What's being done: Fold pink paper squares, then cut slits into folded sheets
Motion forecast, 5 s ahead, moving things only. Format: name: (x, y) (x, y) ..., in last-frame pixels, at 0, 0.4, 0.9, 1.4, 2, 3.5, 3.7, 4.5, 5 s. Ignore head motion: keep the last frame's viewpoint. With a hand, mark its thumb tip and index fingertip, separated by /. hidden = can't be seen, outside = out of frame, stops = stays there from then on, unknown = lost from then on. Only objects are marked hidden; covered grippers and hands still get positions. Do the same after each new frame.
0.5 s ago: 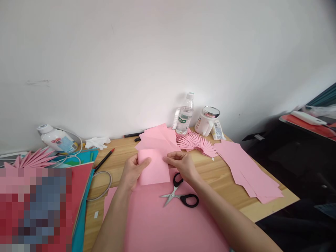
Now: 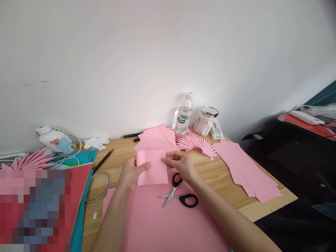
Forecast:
pink paper sheet: (152, 167) (152, 167) (152, 167) (152, 167) (152, 165) (157, 165) (156, 165) (158, 164) (156, 162)
left hand: (154, 163)/(149, 159) (154, 163)/(149, 159) (154, 162)/(149, 158) (154, 162)/(149, 159) (148, 158)/(148, 161) (154, 165)/(162, 159) (153, 164)/(162, 160) (153, 165)/(163, 161) (144, 160)/(149, 158)
right hand: (163, 160)/(166, 157) (163, 159)/(165, 159) (163, 159)/(165, 158) (163, 159)/(165, 159) (163, 157)/(168, 162) (163, 163)/(159, 164) (164, 163)/(159, 164) (169, 163)/(163, 164) (178, 156)/(173, 155)

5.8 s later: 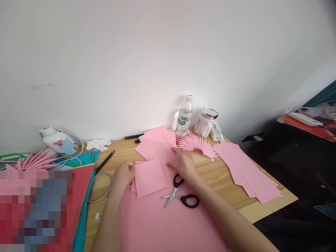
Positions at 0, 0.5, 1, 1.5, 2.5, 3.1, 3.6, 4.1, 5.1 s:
pink paper sheet: (159, 150) (158, 148) (153, 143) (148, 158) (162, 151) (154, 162) (154, 162) (155, 163) (150, 161)
left hand: (135, 168)/(134, 171) (146, 162)/(147, 165) (145, 155)/(147, 158) (138, 151)/(138, 145) (151, 163)/(151, 142) (152, 157)/(147, 153) (152, 157)/(146, 156) (153, 157)/(147, 156) (148, 158)/(143, 156)
right hand: (170, 161)/(171, 149) (176, 155)/(170, 149) (180, 148)/(179, 146) (168, 154)/(167, 151) (169, 152)/(172, 157) (165, 157)/(166, 162) (165, 157)/(166, 164) (165, 157)/(165, 163) (163, 164)/(163, 166)

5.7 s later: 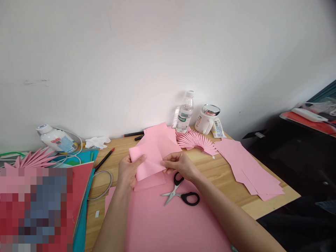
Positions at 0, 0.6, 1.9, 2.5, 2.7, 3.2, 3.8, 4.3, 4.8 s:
pink paper sheet: (148, 160) (152, 161) (156, 163) (160, 160) (161, 159) (162, 156) (158, 165) (159, 166) (159, 160)
left hand: (147, 156)/(142, 154) (151, 157)/(146, 153) (152, 155)/(152, 155) (152, 157)/(151, 162) (153, 158)/(150, 165) (154, 157)/(147, 172) (156, 161)/(161, 157) (157, 160)/(161, 159) (148, 157)/(154, 157)
right hand: (162, 163)/(163, 164) (162, 160)/(165, 162) (166, 153)/(168, 161) (169, 150)/(175, 159) (170, 149)/(175, 158) (173, 148)/(173, 151) (163, 162)/(159, 165) (163, 161)/(160, 164) (169, 155)/(168, 159)

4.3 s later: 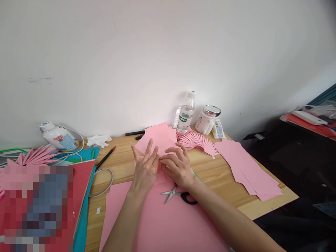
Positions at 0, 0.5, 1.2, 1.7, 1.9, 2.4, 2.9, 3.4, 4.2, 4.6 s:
pink paper sheet: (160, 165) (160, 159) (171, 177) (171, 176) (172, 173) (175, 160) (153, 165) (145, 168) (123, 176) (123, 176)
pink paper sheet: (159, 141) (159, 141) (159, 141) (159, 141) (159, 141) (159, 141) (159, 141) (159, 141) (164, 137) (151, 152)
left hand: (158, 159)/(162, 158) (149, 156)/(155, 156) (163, 165)/(150, 173) (161, 163)/(150, 171) (156, 164)/(145, 167) (139, 151)/(141, 155) (140, 154)/(141, 156) (164, 167)/(165, 160) (148, 150)/(142, 145) (149, 152)/(149, 152)
right hand: (164, 160)/(161, 163) (170, 154)/(169, 158) (170, 154)/(167, 153) (171, 154)/(172, 160) (171, 152)/(173, 158) (178, 145)/(178, 150) (171, 150)/(167, 147) (168, 158)/(167, 148) (175, 146)/(177, 152) (173, 150)/(170, 146)

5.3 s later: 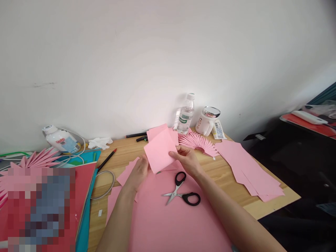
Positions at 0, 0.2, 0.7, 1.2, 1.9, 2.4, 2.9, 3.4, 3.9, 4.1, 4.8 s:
pink paper sheet: (161, 150) (159, 152) (157, 155) (162, 159) (162, 159) (165, 161) (166, 181) (166, 179) (158, 159) stops
left hand: (150, 155)/(162, 156) (155, 159)/(157, 152) (151, 154)/(151, 151) (152, 154)/(152, 151) (151, 154)/(151, 156) (154, 155)/(153, 159) (162, 164)/(161, 173) (162, 163)/(158, 174) (146, 153)/(146, 160) (145, 152)/(145, 160) (143, 151)/(144, 153)
right hand: (171, 153)/(173, 155) (170, 154)/(173, 156) (168, 159)/(171, 155) (169, 155)/(170, 153) (170, 154)/(169, 154) (173, 150)/(173, 155) (166, 164)/(169, 170) (167, 162)/(169, 168) (166, 159)/(167, 155) (169, 156)/(171, 157) (169, 153)/(170, 158)

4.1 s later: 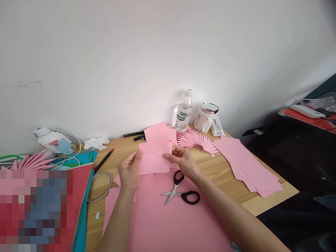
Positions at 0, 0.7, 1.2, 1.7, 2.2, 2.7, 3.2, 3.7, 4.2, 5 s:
pink paper sheet: (155, 158) (152, 158) (160, 185) (164, 198) (163, 195) (160, 182) (160, 177) (168, 169) (145, 154) (142, 172)
left hand: (142, 152)/(142, 160) (140, 151)/(141, 153) (145, 152)/(151, 152) (163, 175)/(163, 178) (160, 174)/(157, 177) (153, 162)/(149, 166) (153, 161)/(150, 165) (151, 161)/(150, 165) (129, 156)/(129, 157) (125, 164)/(130, 165)
right hand: (166, 155)/(169, 156) (167, 153)/(168, 157) (165, 166)/(169, 168) (164, 178)/(167, 178) (166, 175)/(170, 176) (169, 157)/(173, 160) (164, 158)/(173, 164) (170, 149)/(172, 155) (172, 152)/(171, 146) (170, 154)/(171, 146)

